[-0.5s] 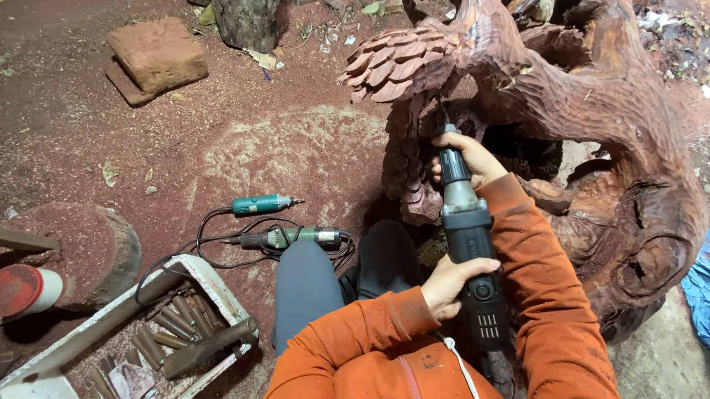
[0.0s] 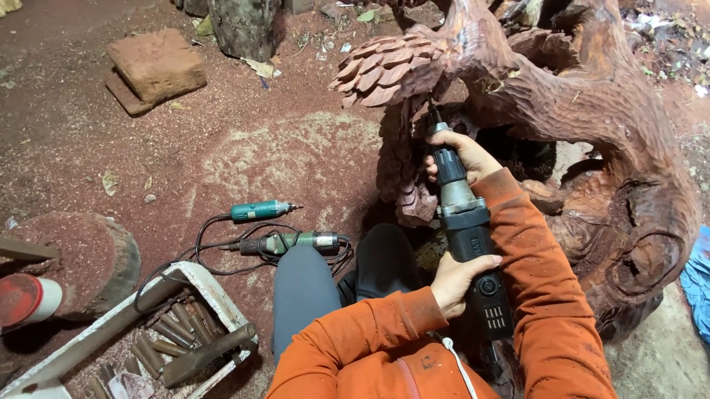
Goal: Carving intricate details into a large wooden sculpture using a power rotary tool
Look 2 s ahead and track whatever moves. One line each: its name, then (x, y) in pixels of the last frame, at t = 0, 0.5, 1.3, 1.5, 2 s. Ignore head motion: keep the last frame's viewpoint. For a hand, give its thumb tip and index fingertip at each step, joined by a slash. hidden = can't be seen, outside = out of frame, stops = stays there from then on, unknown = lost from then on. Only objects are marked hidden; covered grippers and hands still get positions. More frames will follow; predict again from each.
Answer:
left hand: (505, 257)/(484, 253) (500, 260)/(478, 254) (485, 266)/(462, 252) (488, 262)/(465, 249) (487, 268)/(467, 256)

